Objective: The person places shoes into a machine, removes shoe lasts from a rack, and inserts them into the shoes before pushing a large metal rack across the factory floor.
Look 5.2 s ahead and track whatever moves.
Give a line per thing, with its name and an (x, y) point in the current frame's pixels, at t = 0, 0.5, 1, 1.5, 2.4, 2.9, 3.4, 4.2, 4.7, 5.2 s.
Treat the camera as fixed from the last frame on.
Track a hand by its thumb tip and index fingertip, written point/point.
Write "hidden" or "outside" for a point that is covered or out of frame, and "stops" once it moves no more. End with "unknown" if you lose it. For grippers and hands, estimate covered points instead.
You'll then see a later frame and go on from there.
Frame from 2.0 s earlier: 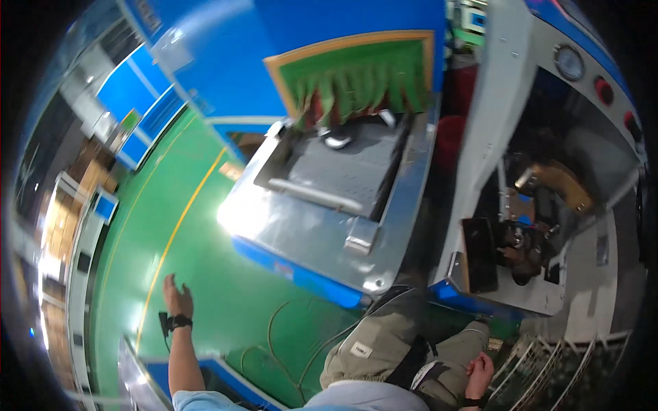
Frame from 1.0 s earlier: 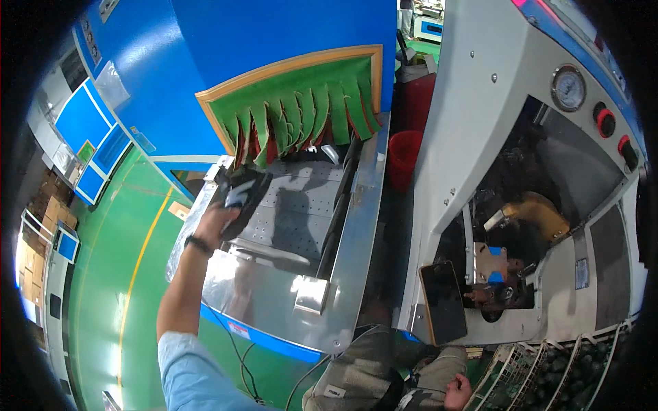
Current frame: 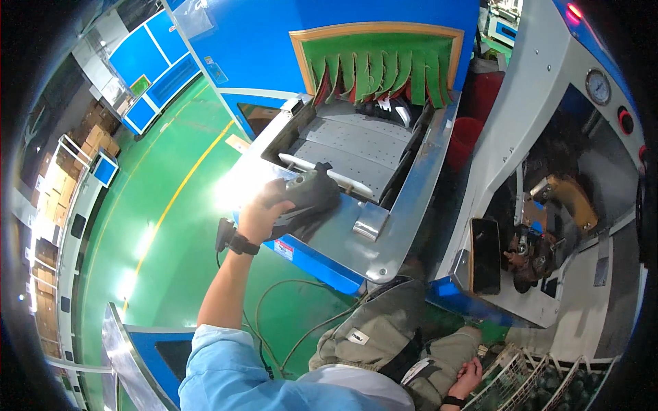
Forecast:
black sneaker with white trim: (303, 199) (281, 170) (269, 176) (269, 176) hidden hidden hidden hidden hidden hidden
black sneaker with white trim: (398, 111) (398, 111) (398, 111) (375, 117) hidden hidden hidden hidden hidden hidden
left hand: (292, 207)/(274, 195) (279, 183)/(253, 163) (384, 128)/(353, 121) (363, 129)/(355, 111) (289, 213)/(279, 198) (352, 239)/(343, 218) (357, 242)/(349, 223) (357, 244)/(352, 224) (353, 246)/(349, 225) (349, 248)/(346, 226)
right hand: (474, 361)/(474, 358) (469, 363)/(471, 358) (470, 365)/(468, 361) (467, 362)/(467, 360) (459, 352)/(460, 349) stops

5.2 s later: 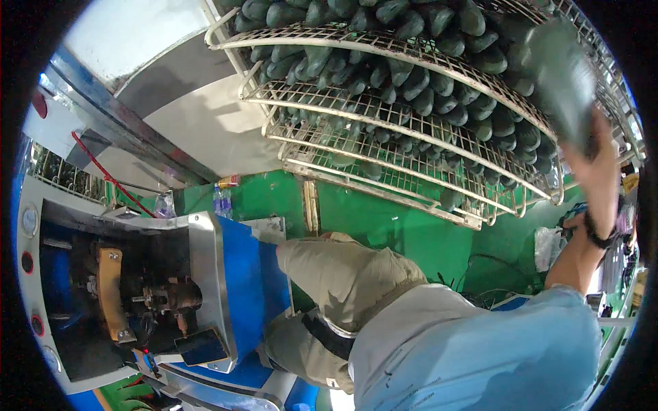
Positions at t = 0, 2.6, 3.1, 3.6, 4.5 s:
green plastic shoe last: hidden (407, 222) (429, 192) (400, 191) hidden
right hand: (562, 148)/(576, 110) (414, 234)/(420, 212) (419, 200)/(428, 193) (397, 211)/(395, 196) (391, 254)/(392, 254)

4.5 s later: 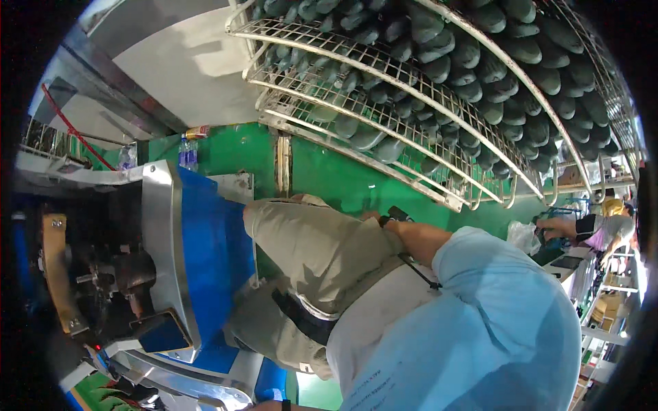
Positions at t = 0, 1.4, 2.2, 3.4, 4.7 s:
left hand: outside (249, 410)/(240, 410) outside/(241, 410) (223, 344)/(213, 346) (208, 132)/(213, 136)
right hand: (363, 223)/(364, 223) (289, 227)/(278, 200) (288, 214)/(278, 199) (318, 203)/(329, 201) (420, 255)/(421, 255)

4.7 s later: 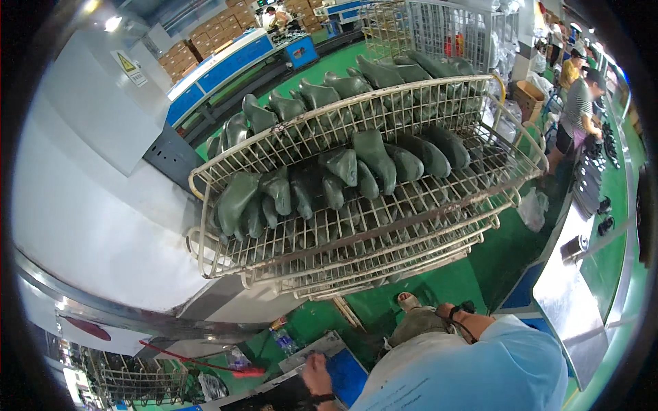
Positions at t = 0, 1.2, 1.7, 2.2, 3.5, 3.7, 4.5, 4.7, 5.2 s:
green plastic shoe last: (236, 199) (225, 225) (287, 192) (301, 193) (312, 230) (312, 247) (328, 257) (323, 254) (341, 264)
green plastic shoe last: (375, 157) (375, 157) (375, 157) (375, 157) (385, 177) (386, 186) (385, 188) (385, 191) (359, 224)
left hand: (320, 359)/(319, 356) (213, 247)/(217, 249) (271, 218)/(289, 211) (309, 229)/(318, 227) (304, 261)/(315, 255) (306, 276)/(315, 269) (331, 282)/(338, 273) (325, 272)/(337, 264) (349, 286)/(352, 268)
right hand: (440, 315)/(441, 314) (423, 281)/(417, 276) (419, 287)/(420, 273) (419, 277)/(415, 262) (410, 197)/(409, 182) (415, 211)/(413, 192) (418, 216)/(421, 192) (415, 226)/(419, 201) (394, 264)/(391, 232)

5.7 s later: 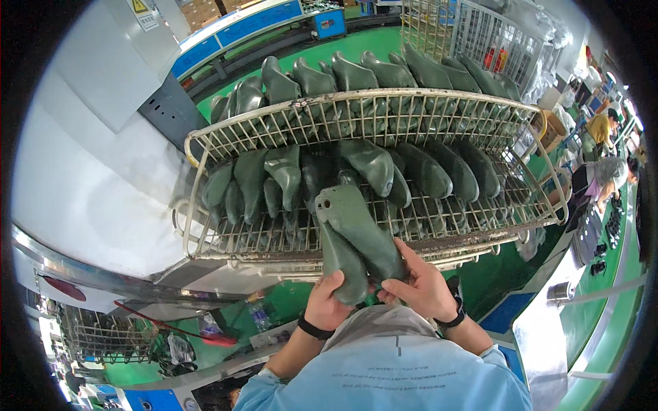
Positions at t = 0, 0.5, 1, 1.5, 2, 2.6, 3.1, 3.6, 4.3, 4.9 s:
green plastic shoe last: (342, 262) (338, 248) (337, 250) (337, 253) (337, 251) (342, 246) (339, 247) (340, 243) (334, 240) (330, 237)
green plastic shoe last: (362, 230) (362, 228) (349, 229) (356, 227) (360, 227) (368, 227) (372, 225) (368, 223) (362, 224) (534, 268)
green plastic shoe last: (369, 164) (369, 164) (367, 169) (389, 194) (401, 204) (387, 205) (352, 197) (384, 194) (385, 198) (505, 260)
left hand: (342, 272)/(356, 257) (335, 263)/(358, 243) (330, 267)/(352, 251) (329, 269)/(352, 248) (330, 268)/(350, 250) (345, 266)/(360, 251) (330, 269)/(347, 262) (332, 263)/(346, 262) (340, 253)/(307, 215) (349, 252)/(324, 229)
right hand: (391, 281)/(396, 243) (395, 197)/(414, 172) (401, 193)/(398, 175) (423, 228)/(419, 205) (440, 236)/(422, 232) (381, 245)/(413, 191) (376, 229)/(401, 186) (367, 237)/(390, 215) (365, 244)/(388, 222) (539, 280)/(521, 266)

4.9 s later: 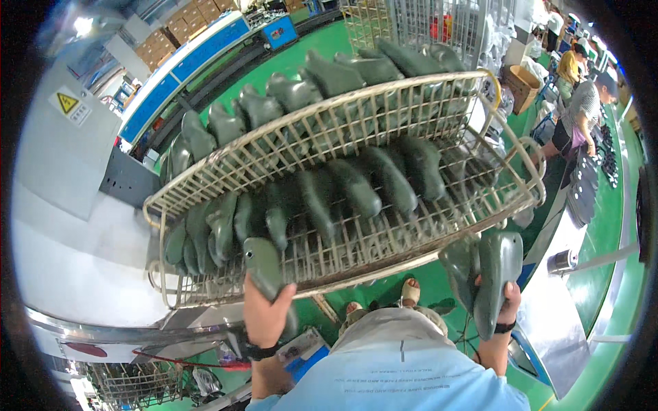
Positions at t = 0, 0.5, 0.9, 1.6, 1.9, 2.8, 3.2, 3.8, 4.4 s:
green plastic shoe last: (267, 277) (260, 247) (279, 140) (570, 47) (536, 18) outside hidden hidden outside
green plastic shoe last: (496, 277) (552, 268) (560, 261) (585, 275) (582, 279) (540, 115) (491, 80) (429, 73) (375, 61)
green plastic shoe last: (463, 269) (533, 259) (544, 252) (574, 264) (570, 269) (531, 118) (484, 85) (425, 81) (375, 67)
left hand: (287, 289)/(262, 270) (274, 276)/(248, 245) (277, 187)/(257, 117) (559, 44)/(582, 44) (552, 36)/(573, 48) outside unknown
right hand: (511, 284)/(490, 267) (568, 269)/(555, 260) (572, 261)/(566, 250) (593, 278)/(587, 267) (590, 277)/(586, 271) (544, 110)/(535, 113) (489, 75)/(485, 82) (427, 69)/(425, 76) (368, 60)/(370, 65)

